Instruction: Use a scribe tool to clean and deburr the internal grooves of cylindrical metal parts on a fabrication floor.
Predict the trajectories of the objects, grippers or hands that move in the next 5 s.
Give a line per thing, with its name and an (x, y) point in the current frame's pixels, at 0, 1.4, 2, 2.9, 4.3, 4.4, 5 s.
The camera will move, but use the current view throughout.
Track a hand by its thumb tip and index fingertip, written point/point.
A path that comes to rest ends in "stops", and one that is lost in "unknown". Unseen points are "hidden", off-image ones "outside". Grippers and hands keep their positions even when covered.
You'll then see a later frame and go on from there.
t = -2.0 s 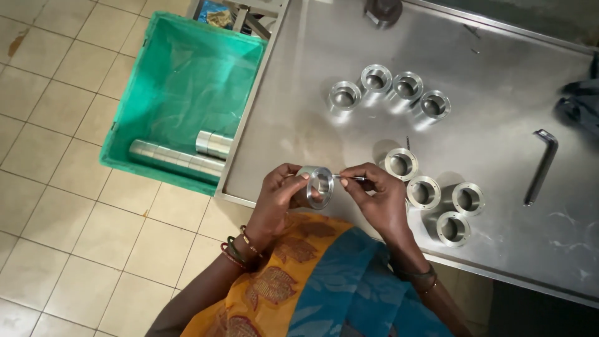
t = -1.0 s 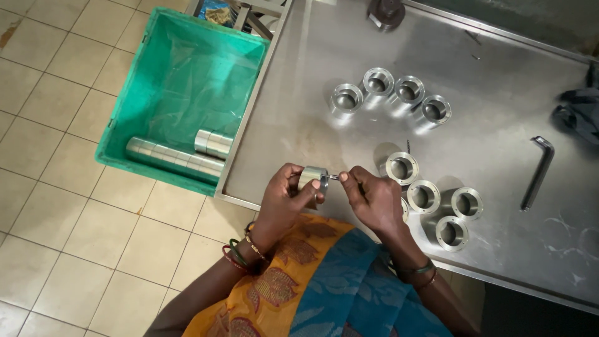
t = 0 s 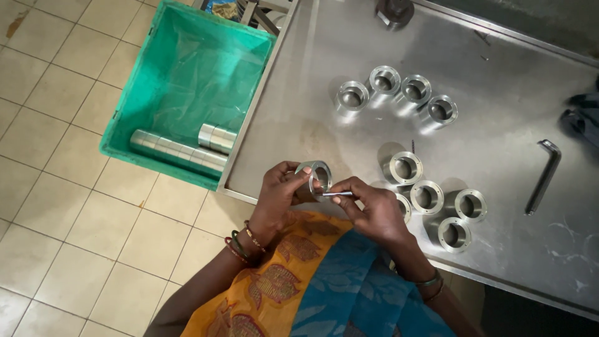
thin metal scribe tool: (339, 194) (342, 181) (340, 181) (360, 208) (364, 183) stops
cylindrical metal ring: (314, 180) (305, 179) (310, 173) (300, 151) (294, 149) stops
cylindrical metal ring: (401, 207) (401, 207) (401, 207) (366, 199) (337, 190) stops
left hand: (307, 167)/(310, 169) (299, 169)/(301, 165) (317, 180)/(312, 169) (297, 143)/(298, 135) (337, 180)/(336, 177) (337, 180)/(336, 176) (338, 182)/(335, 172)
right hand: (336, 198)/(337, 190) (338, 184)/(340, 179) (345, 181)/(349, 183) (366, 211)/(367, 208) (361, 183)/(366, 180) stops

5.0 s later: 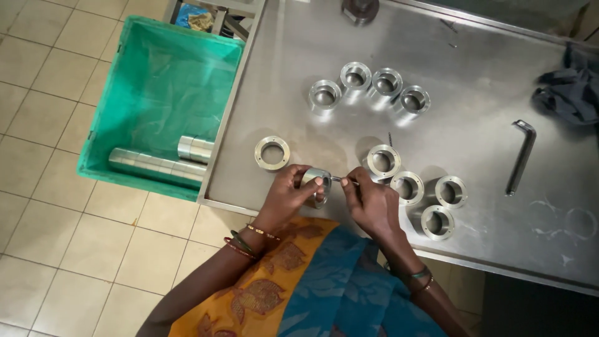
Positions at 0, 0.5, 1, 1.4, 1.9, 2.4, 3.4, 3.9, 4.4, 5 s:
thin metal scribe tool: (344, 180) (343, 189) (335, 192) (331, 191) (344, 179) (340, 181) (392, 202) (375, 207) (385, 198) (361, 190)
cylindrical metal ring: (315, 185) (313, 177) (311, 176) (310, 176) (307, 176) (308, 179) (323, 158) stops
cylindrical metal ring: (406, 188) (406, 188) (406, 188) (406, 188) (406, 188) (406, 188) (410, 188) (360, 198) (356, 200) (333, 199)
left hand: (319, 181)/(317, 171) (308, 167)/(313, 166) (306, 167)/(310, 164) (309, 167)/(307, 158) (299, 166)/(303, 160) (305, 168)/(307, 161) (323, 152)/(317, 138) (319, 156)/(327, 145) (349, 191)/(341, 179) (330, 186)/(336, 189)
right hand: (344, 181)/(350, 178) (342, 195)/(338, 185) (331, 195)/(336, 191) (333, 189)/(341, 194) (342, 182)/(344, 175) (340, 183)/(346, 179) (391, 201)/(397, 196) (372, 209)/(369, 202) (385, 202)/(387, 192) (360, 195)/(359, 186)

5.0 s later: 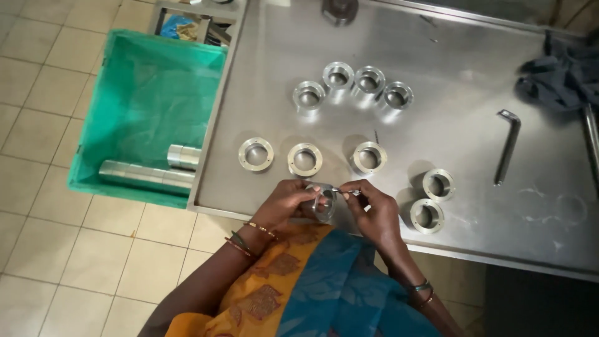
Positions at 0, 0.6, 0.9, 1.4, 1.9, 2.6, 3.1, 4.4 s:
thin metal scribe tool: (347, 191) (342, 193) (338, 194) (338, 189) (338, 199) (330, 202) (339, 192) (333, 187)
cylindrical metal ring: (321, 201) (316, 200) (315, 200) (312, 195) (310, 188) (304, 186) stops
left hand: (317, 188)/(324, 191) (318, 188)/(321, 189) (317, 189)/(321, 189) (316, 186)/(317, 185) (299, 172)/(306, 175) (299, 171)/(304, 173) (298, 172)/(302, 174) (306, 177)/(307, 176)
right hand: (347, 196)/(345, 187) (342, 197)/(341, 189) (338, 195)/(342, 192) (337, 192)/(343, 187) (338, 204)/(336, 194) (326, 205)/(331, 197) (337, 195)/(340, 190) (338, 185)/(345, 189)

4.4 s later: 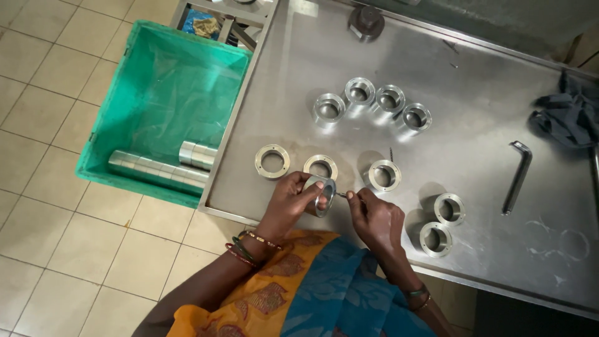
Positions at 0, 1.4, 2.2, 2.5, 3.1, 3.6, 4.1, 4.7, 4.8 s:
thin metal scribe tool: (345, 196) (413, 207) (398, 207) (390, 216) (374, 199) (367, 197) (363, 195) (359, 191) (358, 191)
cylindrical metal ring: (319, 195) (314, 206) (294, 198) (286, 195) stops
cylindrical metal ring: (449, 209) (442, 197) (358, 201) (354, 204) (344, 205) (337, 204) (335, 199) (336, 189) (335, 188)
left hand: (321, 184)/(321, 183) (313, 206)/(317, 190) (337, 187)/(338, 180) (350, 190)/(354, 187) (342, 191)/(346, 192) (341, 193)/(342, 190) (342, 194)/(335, 182) (342, 195)/(335, 177) (342, 193)/(333, 176)
right hand: (351, 195)/(357, 199) (413, 207)/(416, 207) (393, 208)/(394, 207) (389, 218)/(389, 215) (372, 203)/(373, 194) (363, 201)/(365, 192) (364, 196)/(371, 195) (365, 188)/(363, 202) (363, 190)/(362, 198)

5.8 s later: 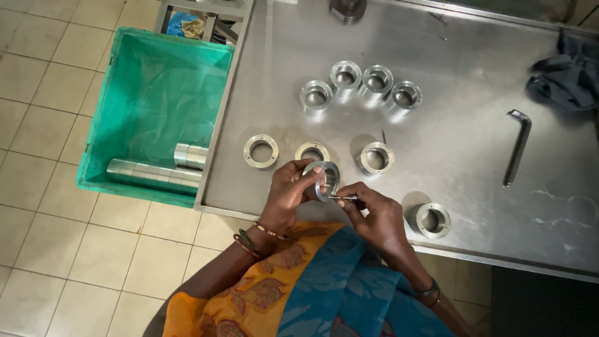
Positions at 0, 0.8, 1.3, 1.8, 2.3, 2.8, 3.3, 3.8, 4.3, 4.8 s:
thin metal scribe tool: (344, 198) (357, 189) (352, 183) (350, 187) (353, 190) (370, 188) (386, 178) (403, 187) (398, 182) (363, 167)
cylindrical metal ring: (322, 181) (316, 177) (319, 181) (320, 183) (323, 186) (319, 191) (341, 198) (330, 194) stops
cylindrical metal ring: (376, 158) (376, 158) (376, 158) (376, 158) (376, 158) (376, 158) (376, 158) (378, 155) (369, 153) (330, 172)
left hand: (317, 169)/(316, 162) (310, 166)/(308, 159) (313, 170)/(312, 161) (315, 172)/(314, 163) (318, 174)/(317, 167) (318, 176)/(318, 173) (342, 192)/(344, 177) (363, 152)/(357, 145) (373, 155)/(367, 145) (325, 162)/(329, 167)
right hand: (339, 203)/(341, 193) (357, 190)/(357, 186) (351, 187)/(353, 178) (350, 188)/(357, 186) (350, 190)/(356, 188) (365, 189)/(370, 182) (381, 179)/(387, 176) (400, 187)/(402, 185) (401, 185)/(401, 180) (358, 170)/(358, 163)

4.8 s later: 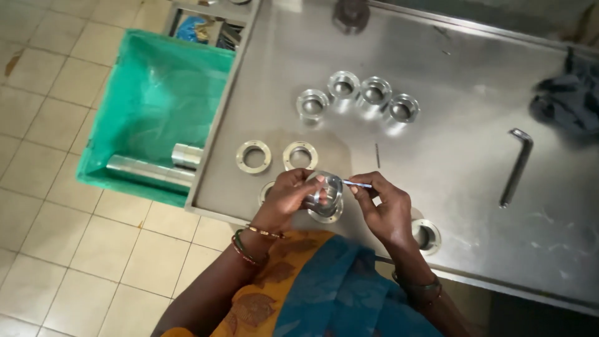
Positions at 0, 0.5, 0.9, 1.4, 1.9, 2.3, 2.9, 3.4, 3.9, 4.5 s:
thin metal scribe tool: (358, 184) (337, 183) (336, 181) (325, 195) (314, 198) (308, 195) (325, 186) (328, 188) (350, 193) (397, 190)
cylindrical metal ring: (323, 189) (298, 192) (298, 189) (288, 184) (284, 185) (278, 181) (280, 182) (283, 183) (312, 186) (349, 178)
left hand: (320, 177)/(324, 182) (306, 180)/(310, 179) (313, 184)/(312, 180) (293, 169)/(297, 170) (293, 170)/(295, 170) (291, 170)/(291, 166) (277, 165)/(284, 165) (287, 167)/(291, 164) (318, 175)/(317, 168) (352, 161)/(347, 152)
right hand: (352, 187)/(354, 179) (335, 182)/(341, 181) (342, 174)/(350, 182) (323, 199)/(321, 191) (314, 198)/(320, 194) (312, 194)/(322, 198) (325, 188)/(324, 181) (328, 189)/(334, 185) (352, 192)/(358, 191) (409, 190)/(402, 200)

